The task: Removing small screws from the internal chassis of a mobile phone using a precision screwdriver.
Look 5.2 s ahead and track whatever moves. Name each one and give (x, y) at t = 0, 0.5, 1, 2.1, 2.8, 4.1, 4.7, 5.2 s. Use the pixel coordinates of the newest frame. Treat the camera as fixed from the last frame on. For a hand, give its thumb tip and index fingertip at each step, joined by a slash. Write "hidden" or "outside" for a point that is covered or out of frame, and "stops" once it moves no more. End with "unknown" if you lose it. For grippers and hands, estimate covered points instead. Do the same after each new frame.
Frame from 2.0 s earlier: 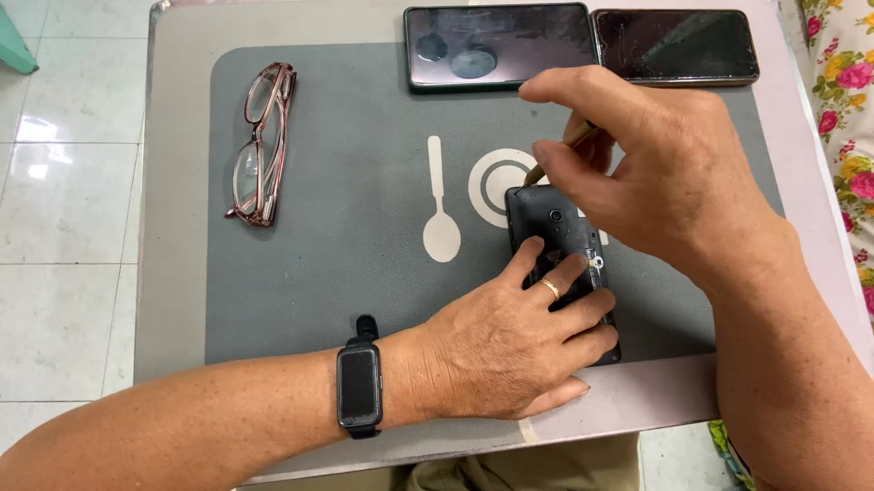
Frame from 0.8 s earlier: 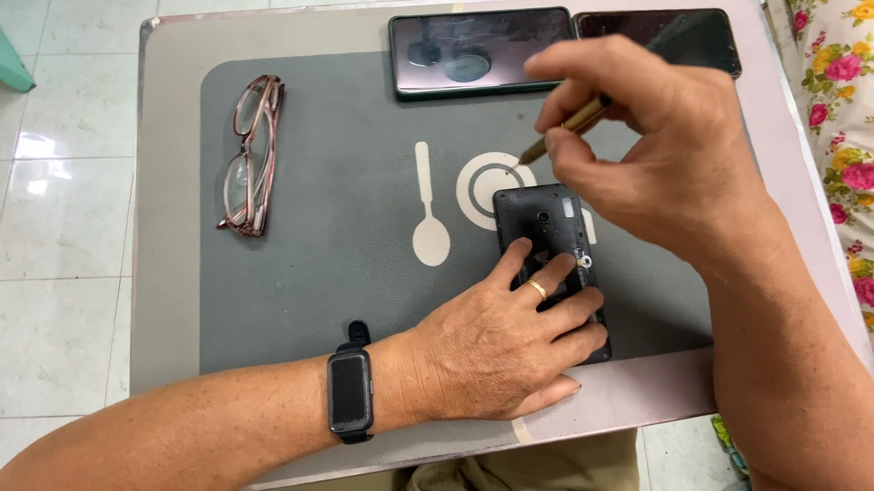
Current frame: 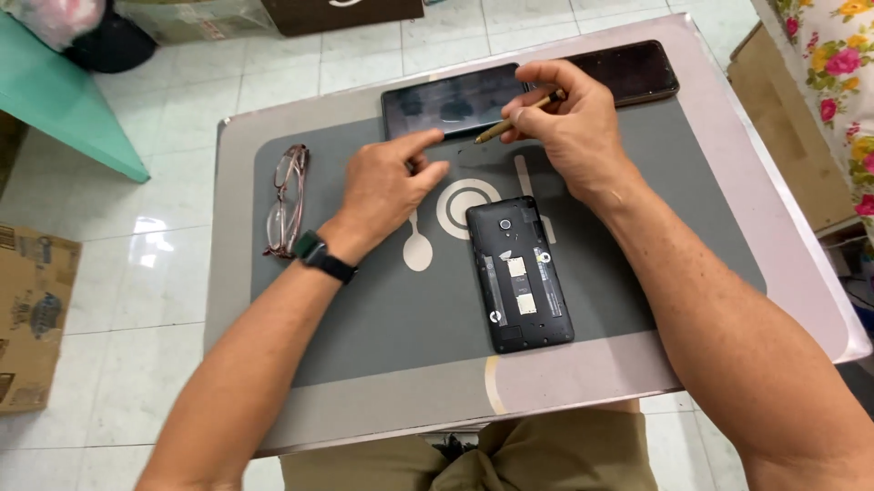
gold precision screwdriver: (516, 117) (510, 120) (511, 117) (542, 105) (618, 94) (762, 317) (827, 338) (697, 283)
left hand: (442, 162)/(446, 136) (460, 153)/(460, 131) (456, 146)/(459, 143) (451, 147)/(450, 149) (420, 184)/(434, 188) (436, 376)/(476, 355) (439, 390)/(477, 356) (476, 349)/(469, 253)
right hand: (510, 111)/(515, 78) (507, 111)/(511, 79) (508, 108)/(514, 78) (548, 73)/(551, 59) (662, 66)/(659, 61) (787, 335)/(772, 318) (858, 336)/outside (728, 80)/(726, 90)

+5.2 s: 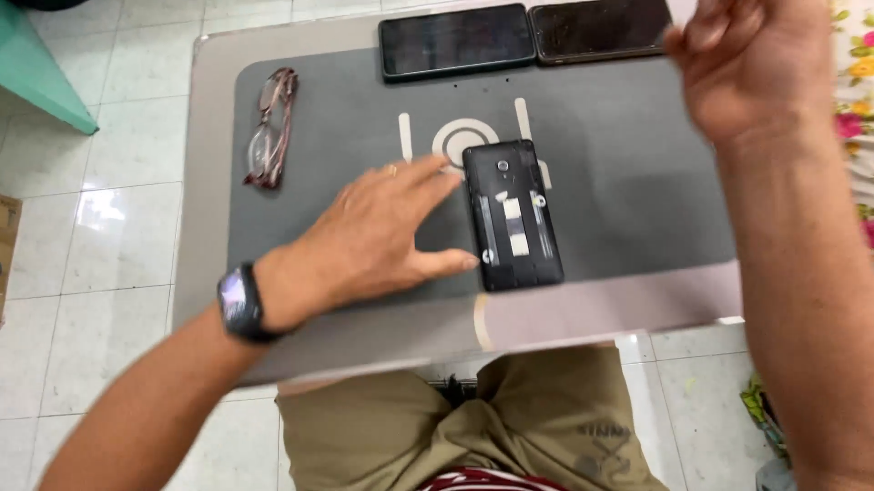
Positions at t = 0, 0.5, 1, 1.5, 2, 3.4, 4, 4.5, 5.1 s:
gold precision screwdriver: (695, 191) (603, 157) (527, 130) (525, 136) (514, 142) (512, 137) (505, 135) stops
left hand: (473, 272)/(465, 180) (512, 299)/(492, 173) (497, 271)/(513, 237) (496, 267)/(512, 238) stops

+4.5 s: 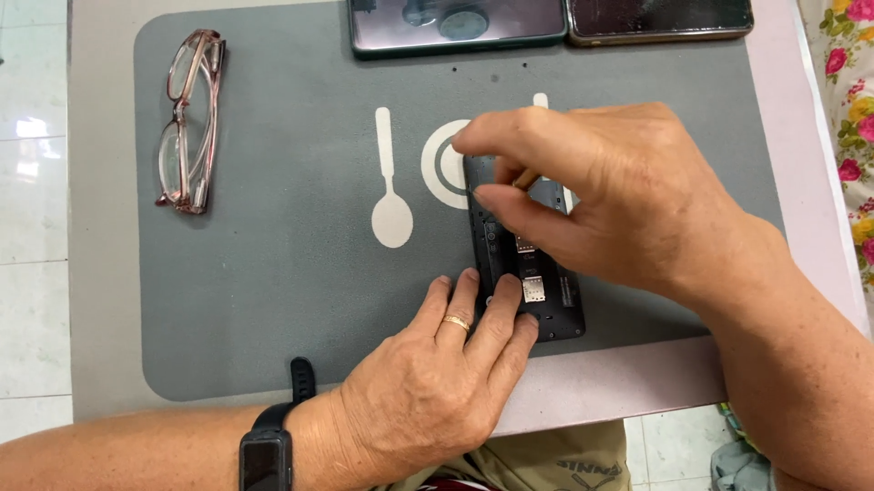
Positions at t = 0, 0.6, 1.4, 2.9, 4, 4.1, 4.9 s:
gold precision screwdriver: (524, 179) (527, 175) (538, 175) hidden (500, 209) (501, 208) (514, 201)
left hand: (513, 357)/(524, 317) (512, 353)/(524, 314) (518, 356)/(529, 323) (549, 386)/(528, 335) (536, 376)/(534, 340) (546, 383)/(533, 338) (539, 375)/(533, 338)
right hand: (493, 181)/(471, 156) (510, 180)/(476, 152) (511, 154)/(492, 161) (527, 192)/(496, 209) (531, 165)/(488, 175) (511, 160)/(490, 174) (517, 179)/(466, 187)

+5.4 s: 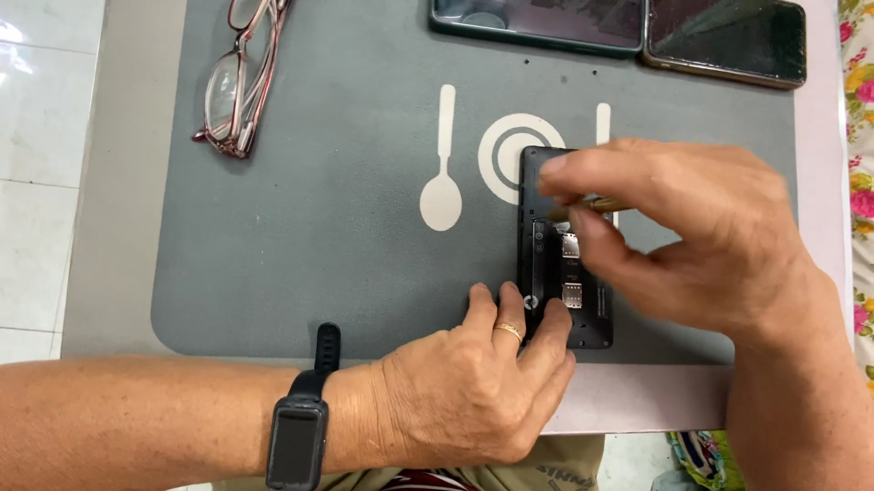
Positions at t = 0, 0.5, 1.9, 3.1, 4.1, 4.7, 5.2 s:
gold precision screwdriver: (595, 206) (603, 204) (601, 207) hidden (599, 202) (603, 197) (609, 194)
left hand: (552, 380)/(550, 345) (553, 381)/(552, 341) (551, 377)/(549, 345) (572, 427)/(527, 432) (547, 414)/(551, 385) (550, 415)/(552, 385) (547, 407)/(546, 383)
right hand: (590, 193)/(557, 174) (575, 189)/(568, 166) (608, 197)/(565, 173) (577, 197)/(551, 176) (585, 182)/(564, 165) (560, 182)/(568, 156) (571, 184)/(581, 154)

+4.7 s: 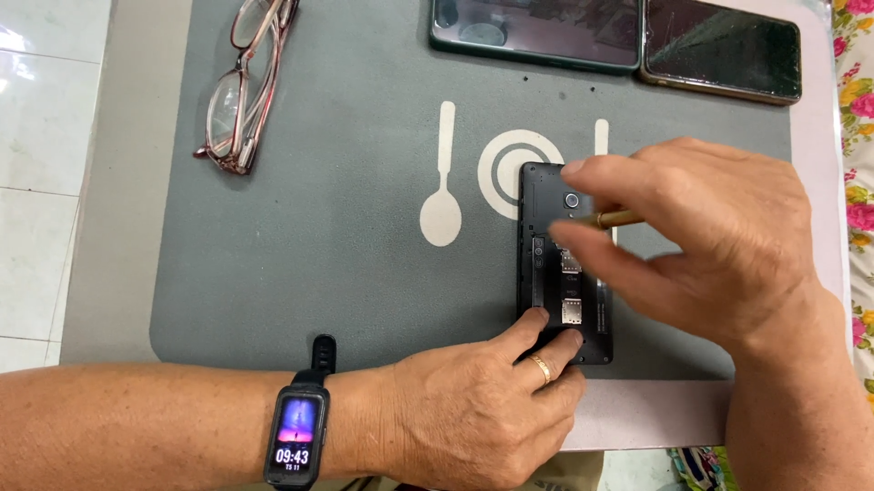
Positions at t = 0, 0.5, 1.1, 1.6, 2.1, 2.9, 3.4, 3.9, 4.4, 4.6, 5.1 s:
gold precision screwdriver: (609, 220) (615, 216) (614, 209) (602, 224) (601, 224) (689, 109) (638, 90) (627, 91) (627, 91) (629, 92) (639, 87)
tiny black screw: hidden hidden hidden hidden hidden hidden (545, 92) (542, 97) (542, 97) (537, 97) (517, 96)
left hand: (556, 438)/(558, 405) (554, 429)/(551, 403) (552, 429)/(559, 402) (556, 434)/(561, 403) (560, 435)/(563, 404) (585, 408)/(571, 394) (489, 110)/(500, 94) (520, 101)/(529, 88) (519, 89)/(520, 110) (518, 90)/(516, 106) (502, 90)/(511, 87)
right hand: (565, 204)/(574, 179) (577, 205)/(587, 177) (576, 199)/(589, 166) (593, 202)/(568, 188) (609, 216)/(565, 193) (693, 95)/(737, 71) (653, 78)/(672, 73) (638, 80)/(655, 69) (641, 79)/(655, 66) (646, 80)/(660, 65) (668, 71)/(676, 57)

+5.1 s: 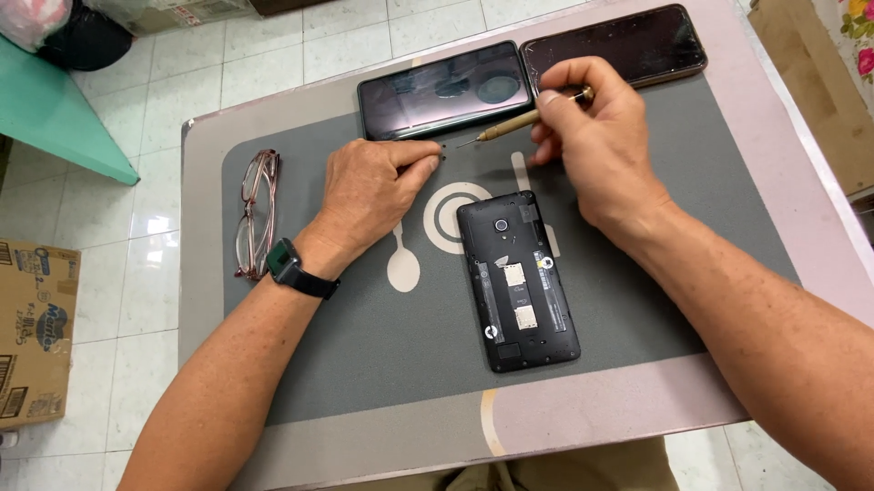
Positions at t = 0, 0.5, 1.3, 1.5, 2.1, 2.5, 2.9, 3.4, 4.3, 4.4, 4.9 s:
gold precision screwdriver: (527, 117) (570, 65) (573, 97) (598, 132) (571, 205) (566, 203) (567, 200) (566, 201) (562, 203) stops
left hand: (430, 157)/(440, 151) (433, 162)/(445, 156) (478, 290)/(462, 238) (494, 316)/(466, 245) (502, 325)/(469, 250) stops
right hand: (544, 98)/(544, 86) (606, 40)/(591, 42) (575, 71)/(592, 66) (569, 102)/(583, 90) (555, 174)/(544, 192) (555, 175)/(542, 194) (552, 176)/(543, 196) (550, 174)/(546, 194) (541, 179)/(544, 194) (535, 186)/(538, 199) (552, 188)/(526, 192)

